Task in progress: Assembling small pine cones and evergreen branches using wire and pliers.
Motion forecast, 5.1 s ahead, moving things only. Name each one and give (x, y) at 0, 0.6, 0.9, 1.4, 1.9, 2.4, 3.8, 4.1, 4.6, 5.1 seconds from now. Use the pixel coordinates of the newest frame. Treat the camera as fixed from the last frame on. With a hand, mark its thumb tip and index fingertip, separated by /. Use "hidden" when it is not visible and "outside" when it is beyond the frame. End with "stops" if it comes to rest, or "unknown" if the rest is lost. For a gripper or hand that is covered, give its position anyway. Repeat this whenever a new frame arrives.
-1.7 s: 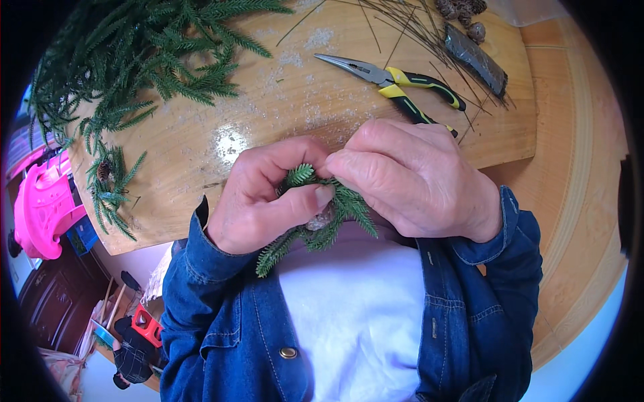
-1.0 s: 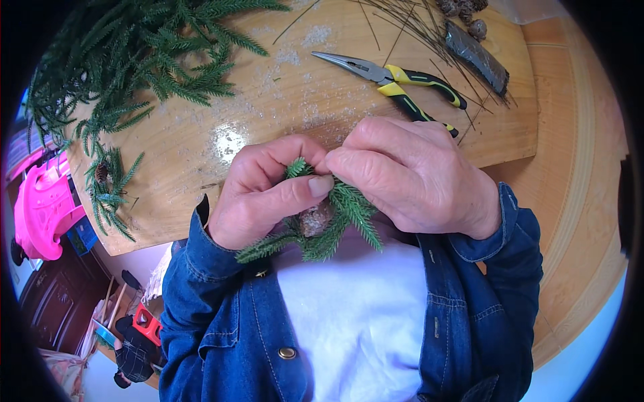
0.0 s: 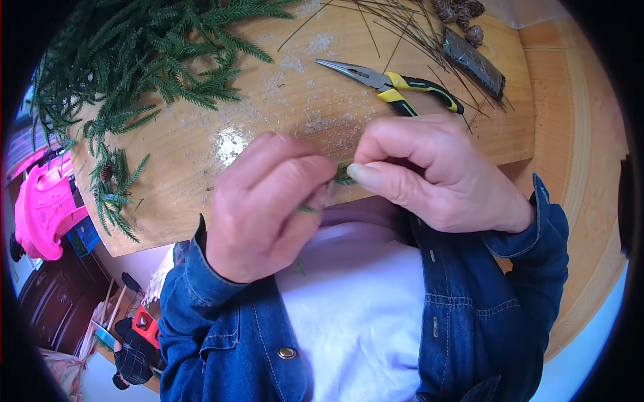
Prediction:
evergreen sprig bundle wired to a pine cone: (310, 208) (326, 270) (334, 226) (322, 219) (324, 220) (338, 227) hidden (332, 201) (336, 211) (350, 221)
yellow and black needle-nose pliers: (387, 83) (387, 83) (387, 83) (387, 83) (387, 83) (387, 83) (396, 95) (403, 96) (409, 94) (414, 106)
left hand: (315, 191)/(325, 170) (338, 225)/(353, 224) (338, 221)/(354, 214) (335, 214)/(343, 207) (333, 216)/(340, 208) (341, 210)/(345, 204) unknown
right hand: (369, 182)/(370, 169) (392, 220)/(387, 207) (395, 219)/(391, 205) (379, 204)/(380, 197) (375, 207)/(381, 197) (389, 193)/(399, 186) (423, 136)/(434, 125) (425, 143)/(439, 135) (440, 153)/(461, 131) (452, 151)/(465, 139)

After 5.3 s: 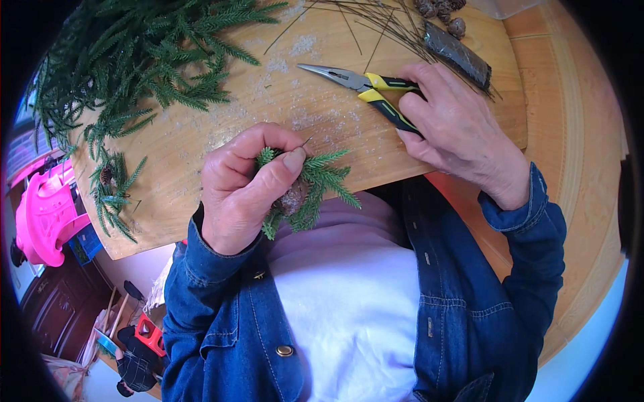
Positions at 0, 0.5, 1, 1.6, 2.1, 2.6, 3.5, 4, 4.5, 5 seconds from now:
evergreen sprig bundle wired to a pine cone: (299, 192) (289, 194) (280, 195) (278, 183) (288, 199) (298, 208) (316, 204) (323, 212) (331, 221) (308, 218)
yellow and black needle-nose pliers: (367, 84) (367, 89) (379, 88) (361, 151) (377, 177) (382, 190) (383, 180) (377, 196) (388, 169) (399, 185)
right hand: (413, 125)/(422, 109) (405, 133)/(404, 112) (415, 132)/(412, 109) (403, 196)/(403, 182) (412, 226)/(408, 207) (417, 233)/(406, 213) (412, 220)/(410, 204) (406, 230)/(406, 217) (421, 201)/(420, 191) (431, 242)/(428, 216)

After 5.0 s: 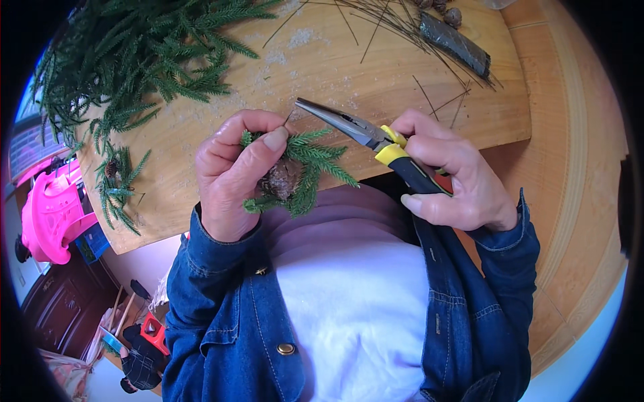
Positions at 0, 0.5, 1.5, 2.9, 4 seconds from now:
evergreen sprig bundle wired to a pine cone: (289, 175) (294, 166) (268, 146) (217, 166) (205, 157)
yellow and black needle-nose pliers: (382, 143) (374, 147) (368, 131) (309, 46) (339, 69)
left hand: (274, 131)/(281, 123) (278, 124)/(288, 115) (254, 110)/(260, 104) (212, 132)/(225, 127) (196, 134)/(208, 123)
right hand: (422, 204)/(417, 178) (413, 204)/(406, 180) (402, 167)/(404, 151) (335, 90)/(341, 67) (388, 96)/(360, 77)

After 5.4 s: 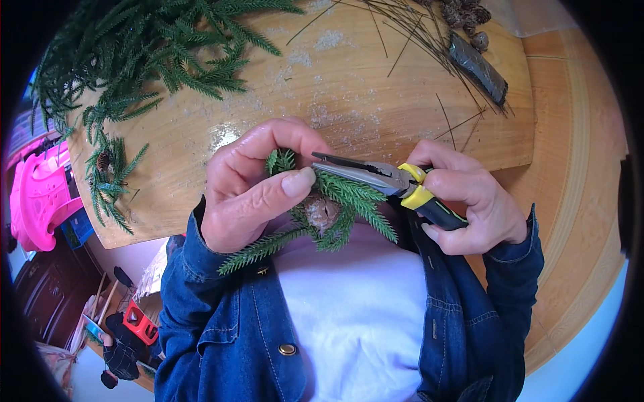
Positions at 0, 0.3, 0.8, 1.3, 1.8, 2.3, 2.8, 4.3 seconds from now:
evergreen sprig bundle wired to a pine cone: (321, 208) (316, 207) (308, 193) (321, 191) (332, 194) (286, 198) (266, 190) (343, 209)
yellow and black needle-nose pliers: (404, 184) (400, 180) (381, 169) (403, 165) (399, 173) (367, 177) (353, 172) (417, 183)
left hand: (307, 174)/(322, 159) (306, 182)/(308, 161) (300, 167)/(301, 151) (310, 163)/(314, 144) (320, 165)/(321, 149) (280, 168)/(281, 156) (264, 160)/(266, 152) (329, 185)/(332, 174)
right hand: (433, 229)/(428, 210) (428, 215)/(425, 205) (413, 202)/(404, 190) (432, 222)/(419, 193) (425, 216)/(416, 196) (394, 221)/(391, 196) (381, 220)/(376, 192) (443, 245)/(432, 211)

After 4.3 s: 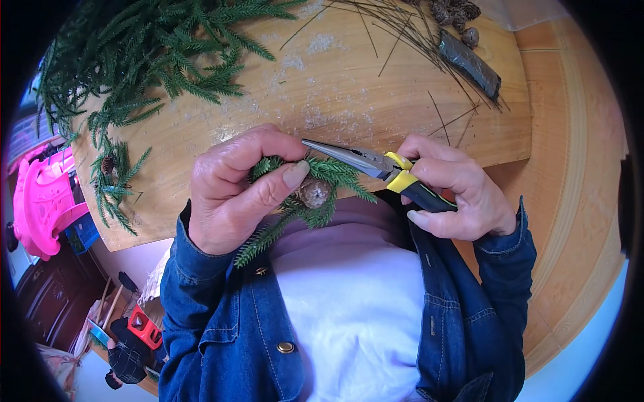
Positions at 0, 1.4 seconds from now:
evergreen sprig bundle wired to a pine cone: (313, 192) (52, 157)
yellow and black needle-nose pliers: (390, 170) (385, 37)
left hand: (299, 171)/(302, 161) (30, 158)/(32, 130)
right hand: (419, 228)/(407, 197) (451, 96)/(462, 58)

